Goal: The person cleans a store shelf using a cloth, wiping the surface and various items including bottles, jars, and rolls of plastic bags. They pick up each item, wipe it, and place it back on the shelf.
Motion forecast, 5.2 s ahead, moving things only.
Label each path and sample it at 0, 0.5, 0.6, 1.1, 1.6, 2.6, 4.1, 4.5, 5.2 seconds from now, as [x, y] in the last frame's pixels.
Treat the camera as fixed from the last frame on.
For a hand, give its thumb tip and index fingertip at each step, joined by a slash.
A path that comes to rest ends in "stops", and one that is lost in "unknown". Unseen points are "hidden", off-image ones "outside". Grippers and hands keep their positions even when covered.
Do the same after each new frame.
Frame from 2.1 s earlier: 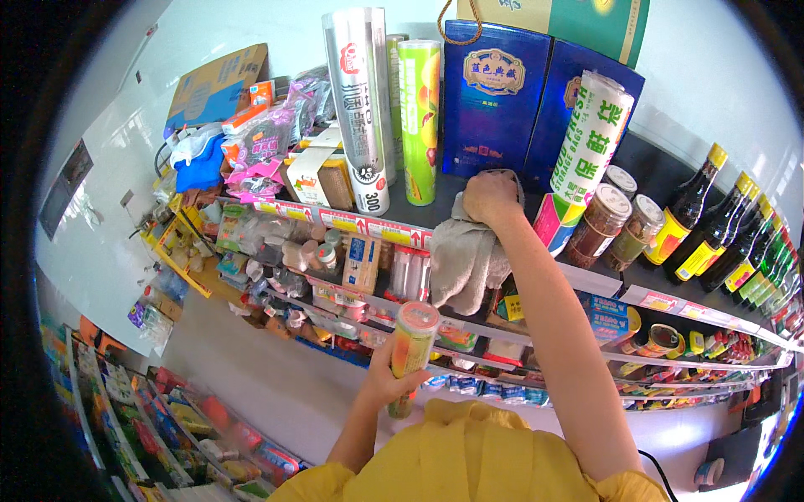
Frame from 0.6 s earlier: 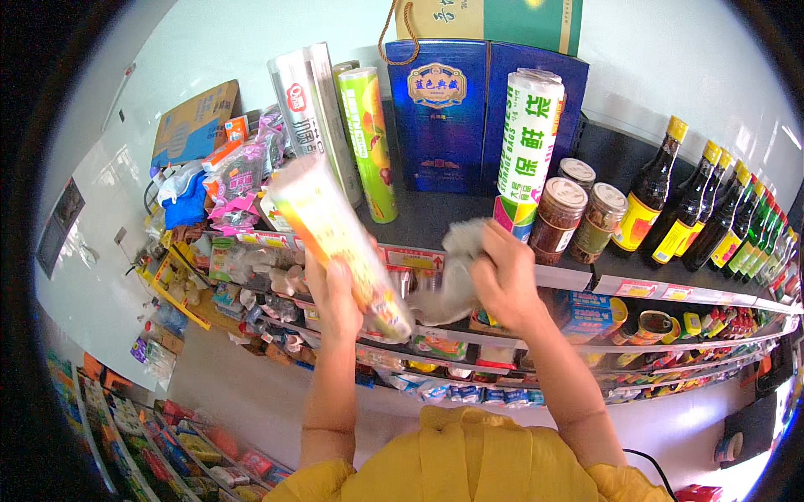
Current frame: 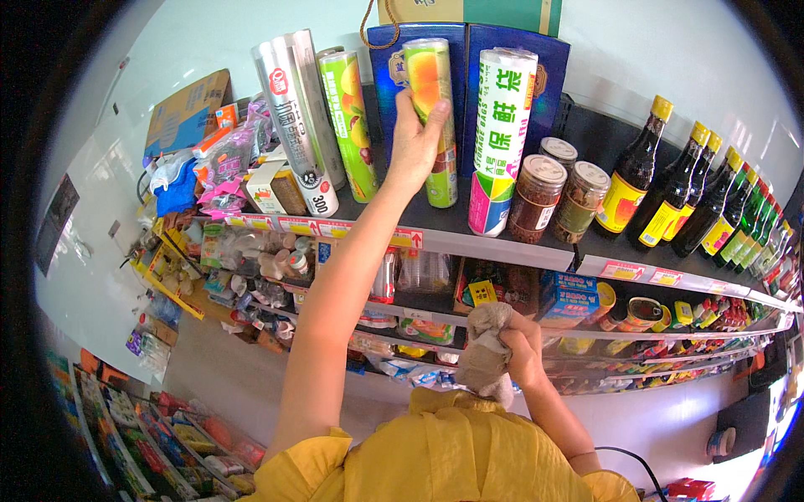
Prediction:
grey cleaning cloth: [485, 351] [468, 351] [468, 353] [469, 348] [475, 319] [439, 318] [421, 330] [383, 298] [408, 350]
green fruit-print plastic wrap roll: [432, 123] [445, 126] stops
green fruit-print plastic wrap roll: [349, 128] [349, 128] [349, 128] [358, 121] [336, 196] [405, 331] [345, 302] [339, 276] [320, 284]
left hand: [445, 103]/[430, 95] [455, 148]/[432, 116] [454, 158]/[431, 121] [380, 152]/[338, 127] [365, 248]/[332, 222] [409, 356]/[391, 328] [321, 300]/[354, 275] [323, 300]/[338, 277] [369, 291]/[313, 269]
right hand: [506, 335]/[479, 318] [492, 343]/[468, 325] [488, 341]/[465, 326] [492, 344]/[467, 326] [500, 322]/[483, 287] [444, 271]/[420, 269] [432, 314]/[420, 309] [383, 343]/[369, 313] [410, 319]/[402, 308]

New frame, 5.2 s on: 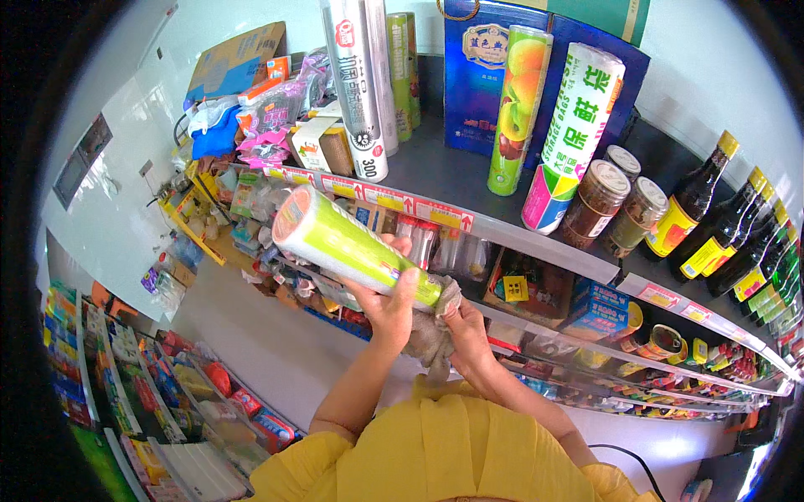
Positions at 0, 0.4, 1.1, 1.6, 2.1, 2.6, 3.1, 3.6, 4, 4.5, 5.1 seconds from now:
grey cleaning cloth: [433, 333] [456, 312] [446, 336] [458, 338] [456, 338] [448, 339] [472, 327] [416, 287] [468, 349] [516, 331] [479, 276]
green fruit-print plastic wrap roll: [358, 251] [367, 226] [414, 87] [476, 97] [486, 97] stops
long silver plastic wrap roll: [356, 90] [356, 90] [356, 90] [356, 90] [356, 90] [360, 82] [302, 102] [399, 313] [440, 320] [414, 276] [380, 217]
left hand: [408, 267]/[352, 235] [389, 263]/[354, 233] [432, 112]/[410, 90] [485, 107]/[475, 87] [482, 119]/[466, 86] [386, 106]/[343, 81] [355, 145]/[301, 110] [406, 325]/[386, 295] [434, 354]/[422, 315] [477, 332]/[465, 288] [453, 346]/[444, 297]
right hand: [442, 301]/[434, 288] [449, 308]/[460, 277] [449, 340]/[445, 319] [463, 344]/[460, 319] [459, 345]/[456, 320] [450, 347]/[447, 323] [480, 329]/[477, 297] [421, 297]/[433, 264] [456, 257]/[439, 264] [442, 348]/[441, 314] [414, 309]/[441, 264]

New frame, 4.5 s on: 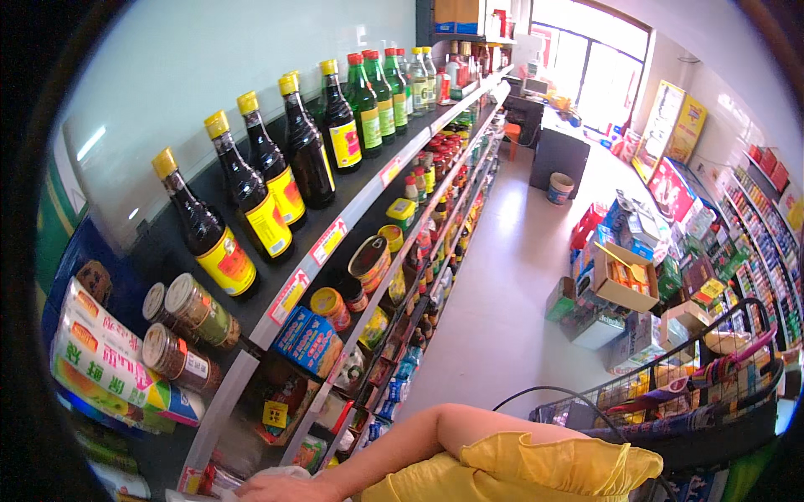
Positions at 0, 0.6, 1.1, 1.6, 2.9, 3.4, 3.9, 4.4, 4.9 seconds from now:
grey cleaning cloth: [283, 474] [235, 484] [221, 488] [193, 472] outside [198, 453] [181, 462] [185, 457] [188, 485]
long silver plastic wrap roll: outside outside [251, 501] [243, 490] hidden outside outside outside outside
left hand: [306, 468]/[266, 466] [316, 496]/[270, 490] outside/[263, 490] outside outside outside outside outside outside
right hand: outside outside outside/[185, 461] [193, 486]/[170, 457] [188, 495]/[172, 482] [160, 454]/[156, 449] [111, 425]/[102, 414] [147, 446]/[140, 435] [163, 468]/[158, 470]

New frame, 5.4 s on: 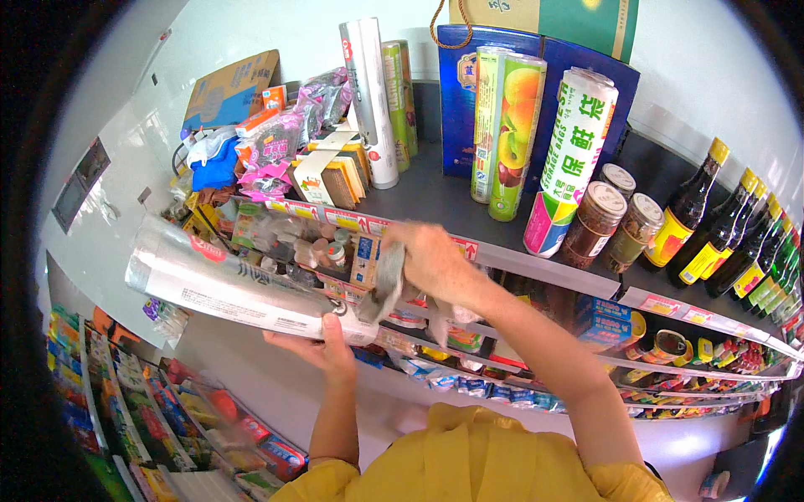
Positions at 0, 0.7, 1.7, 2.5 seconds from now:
grey cleaning cloth: [396, 286] [450, 248] [481, 388] [485, 363]
long silver plastic wrap roll: [249, 286] [241, 307] [444, 111] [462, 118]
left hand: [328, 314]/[264, 307] [316, 339]/[257, 329] [471, 161]/[435, 124] [414, 126]/[370, 104]
right hand: [412, 252]/[388, 239] [422, 203]/[405, 195] [485, 353]/[478, 352] [497, 334]/[491, 325]

